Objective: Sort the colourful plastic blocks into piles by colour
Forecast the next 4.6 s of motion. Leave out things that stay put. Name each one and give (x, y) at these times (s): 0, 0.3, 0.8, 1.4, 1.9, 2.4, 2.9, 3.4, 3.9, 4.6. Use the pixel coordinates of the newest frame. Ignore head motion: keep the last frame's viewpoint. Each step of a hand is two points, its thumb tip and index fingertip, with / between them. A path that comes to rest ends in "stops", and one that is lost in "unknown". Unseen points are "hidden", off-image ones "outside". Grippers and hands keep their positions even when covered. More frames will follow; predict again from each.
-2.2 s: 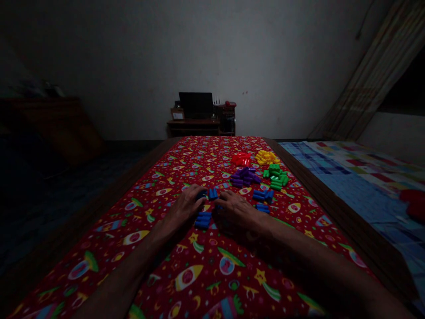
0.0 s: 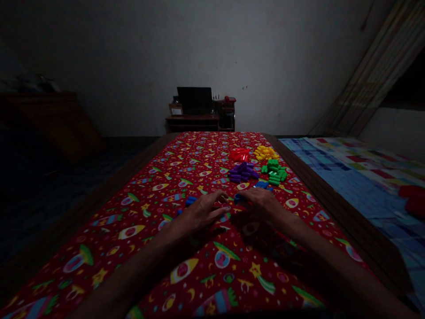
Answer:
blue plastic block: (240, 198) (263, 191) hidden hidden hidden hidden hidden hidden hidden hidden
blue plastic block: hidden (204, 212) (223, 205) (270, 196) hidden hidden hidden hidden hidden hidden
blue plastic block: (191, 202) (191, 202) (191, 202) (195, 204) (201, 198) (214, 197) (261, 185) hidden hidden hidden
blue plastic block: (181, 213) (181, 213) (181, 213) hidden hidden hidden (180, 225) (201, 206) (210, 203) (216, 205)
left hand: (226, 210)/(228, 201) (205, 220)/(211, 207) (226, 211)/(225, 190) (195, 208)/(198, 199) (205, 202)/(202, 199) (216, 203)/(216, 194) (194, 215)/(199, 201) (203, 201)/(204, 200) (212, 200)/(213, 196) (215, 203)/(218, 199)
right hand: (244, 202)/(239, 201) (276, 197)/(269, 196) (245, 202)/(239, 192) (270, 192)/(274, 196) (279, 210)/(276, 206) (254, 195)/(252, 191) (263, 185)/(266, 186) (271, 183)/(280, 193) (278, 203)/(276, 198) (282, 199)/(278, 196)

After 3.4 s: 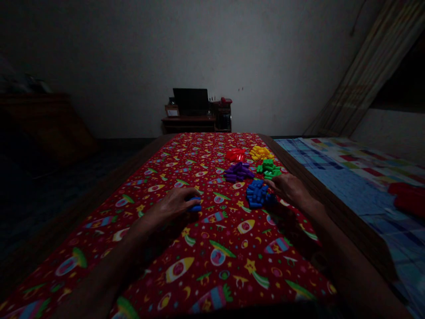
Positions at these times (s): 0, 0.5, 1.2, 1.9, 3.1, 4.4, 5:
blue plastic block: (196, 205) (205, 202) (211, 204) (239, 203) hidden hidden hidden
left hand: (198, 200)/(200, 200) (208, 199)/(209, 195) (210, 202)/(214, 198) (231, 209)/(231, 204) (149, 185)/(154, 181) unknown
right hand: (265, 182)/(274, 191) (273, 201)/(271, 196) (276, 198)/(272, 195) (241, 203)/(236, 201) (284, 178)/(285, 186) stops

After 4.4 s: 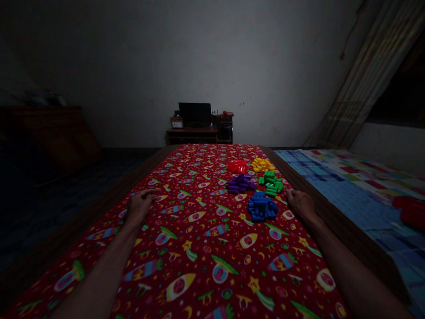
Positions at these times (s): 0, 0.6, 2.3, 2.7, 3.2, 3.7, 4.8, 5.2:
pile of blue blocks: (262, 207) (262, 207) (244, 183) (205, 180) (185, 193) hidden (137, 181) (143, 199)
pile of red blocks: (238, 167) (238, 167) (216, 165) (197, 172) (199, 171) (199, 162) (186, 171) (179, 173)
pile of yellow blocks: (262, 165) (262, 165) (229, 164) (205, 169) (205, 175) (214, 165) (177, 167) (180, 167)
pile of green blocks: (271, 183) (271, 183) (249, 178) (231, 183) (234, 183) (192, 174) (172, 178) (170, 188)
pile of purple blocks: (241, 183) (241, 183) (224, 180) (219, 181) (213, 182) hidden (149, 180) (156, 185)
right hand: (286, 191)/(287, 198) (286, 191)/(287, 198) (227, 151)/(221, 160) (198, 149)/(192, 161) (239, 181)/(236, 177) (199, 165)/(194, 165) (187, 159)/(182, 167) (187, 179)/(188, 174)

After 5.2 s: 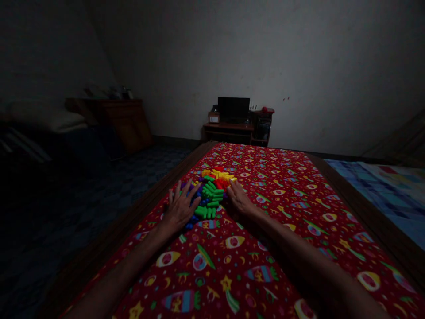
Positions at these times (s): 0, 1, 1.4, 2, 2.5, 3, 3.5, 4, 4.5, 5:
pile of blue blocks: (189, 218) (183, 210) (181, 207) (195, 209) (200, 229) (202, 220) (201, 197) (189, 196) (197, 201) (204, 206)
pile of red blocks: (220, 182) (228, 183) (226, 183) (221, 184) (216, 185) (215, 187) (224, 180) (222, 181) (219, 182) (217, 183)
pile of yellow blocks: (221, 175) (220, 178) (218, 178) (220, 182) (221, 186) (215, 184) (227, 180) (227, 176) (224, 175) (222, 174)
pile of green blocks: (210, 198) (218, 207) (222, 204) (229, 194) (232, 199) (230, 198) (242, 199) (245, 190) (247, 197) (245, 206)
pile of purple blocks: (197, 191) (208, 193) (213, 193) (213, 189) (220, 218) (214, 210) (220, 190) (219, 192) (219, 194) (218, 196)
left hand: (198, 198)/(199, 186) (215, 202)/(218, 195) (216, 223)/(224, 204) (228, 175)/(225, 172) (210, 210)/(215, 204) (205, 219)/(202, 193) (229, 232)/(238, 212) (236, 190)/(240, 179) unknown
right hand: (227, 189)/(226, 181) (303, 217)/(295, 212) (302, 217)/(294, 212) (303, 218)/(294, 211) (302, 218)/(294, 211) (302, 217)/(293, 211) (301, 217)/(294, 211) (301, 217)/(294, 210) (285, 200)/(280, 192) (229, 169)/(224, 179)

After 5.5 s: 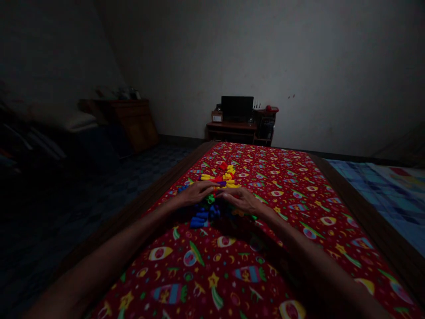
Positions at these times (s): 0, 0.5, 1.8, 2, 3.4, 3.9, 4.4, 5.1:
pile of blue blocks: (203, 215) (204, 218) (218, 202) (218, 202) (207, 213) (210, 220) (218, 221) (207, 212)
pile of red blocks: (219, 181) (220, 183) hidden hidden (224, 190) (236, 199) (241, 201) (240, 203)
pile of yellow blocks: (226, 177) (225, 178) (235, 177) (236, 177) (235, 179) (255, 183) (261, 185) (266, 198)
pile of green blocks: (212, 199) (212, 195) (246, 203) (246, 203) (246, 203) (254, 217) (254, 218) (251, 230)
pile of purple blocks: hidden hidden (222, 190) (221, 192) (209, 206) (215, 213) (224, 214) (222, 215)
left hand: (214, 188)/(219, 187) (211, 201)/(205, 182) (238, 173)/(235, 172) (234, 178)/(234, 178) (210, 164)/(214, 163) (241, 169)/(245, 168) (270, 171)/(272, 173) (209, 182)/(215, 179)
right hand: (223, 194)/(216, 198) (217, 207)/(220, 188) (285, 215)/(280, 208) (285, 215)/(281, 208) (319, 213)/(316, 207) (317, 212)/(315, 205) stops

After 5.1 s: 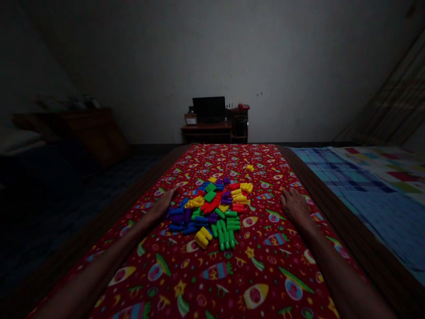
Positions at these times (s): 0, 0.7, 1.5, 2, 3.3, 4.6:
pile of red blocks: (213, 204) (235, 195) (240, 193) hidden (226, 192) (228, 190)
pile of yellow blocks: (240, 193) (252, 190) (253, 189) hidden (238, 193) (237, 187)
pile of green blocks: (226, 228) (241, 235) (237, 219) (238, 220) (241, 225) (238, 209)
pile of purple blocks: (196, 219) (213, 214) (232, 210) hidden hidden (202, 209)
left hand: (177, 188)/(185, 184) (233, 240)/(247, 225) (260, 171)/(261, 169) (271, 199)/(267, 195) (220, 198)/(223, 184) (261, 298)/(277, 274)
right hand: (282, 196)/(282, 190) (282, 196)/(282, 190) (282, 196)/(282, 190) (281, 196)/(282, 190) (283, 196)/(282, 191) (289, 198)/(293, 190)

